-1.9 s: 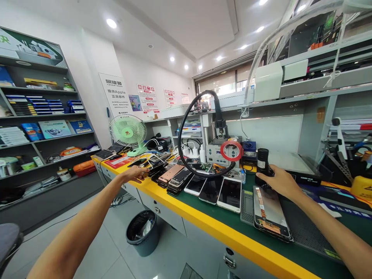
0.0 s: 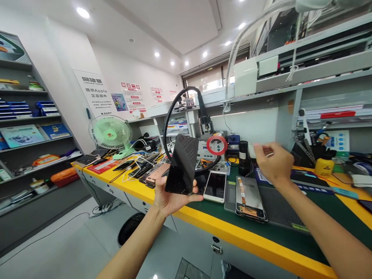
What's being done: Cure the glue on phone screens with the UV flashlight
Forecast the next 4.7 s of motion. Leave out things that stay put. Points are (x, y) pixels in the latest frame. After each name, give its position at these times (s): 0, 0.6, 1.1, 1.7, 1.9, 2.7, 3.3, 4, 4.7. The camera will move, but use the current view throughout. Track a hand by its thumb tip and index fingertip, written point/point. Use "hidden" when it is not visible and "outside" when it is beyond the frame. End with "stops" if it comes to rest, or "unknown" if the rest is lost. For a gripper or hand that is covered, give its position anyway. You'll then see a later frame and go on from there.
black phone screen: (183, 164) (229, 165) (237, 160) (217, 151) (223, 150) (212, 155) (214, 157) (213, 156) (211, 155)
black UV flashlight: (244, 158) (244, 158) (244, 158) (244, 158) (241, 156) (240, 154) (234, 158) (217, 183) (210, 197)
left hand: (167, 176)/(190, 172) (213, 169)/(238, 171) (222, 144)/(248, 160) (218, 151)/(222, 148) (221, 153)/(224, 150) (202, 144)/(221, 149) (207, 145)/(226, 149) (206, 145)/(227, 152) (204, 144)/(223, 151)
right hand: (252, 145)/(255, 148) (236, 157)/(232, 161) (240, 154)/(247, 162) (247, 153)/(252, 144) (239, 157)/(247, 148) (241, 154)/(246, 153) (231, 162)/(236, 156) (220, 182)/(219, 172) (215, 196)/(211, 190)

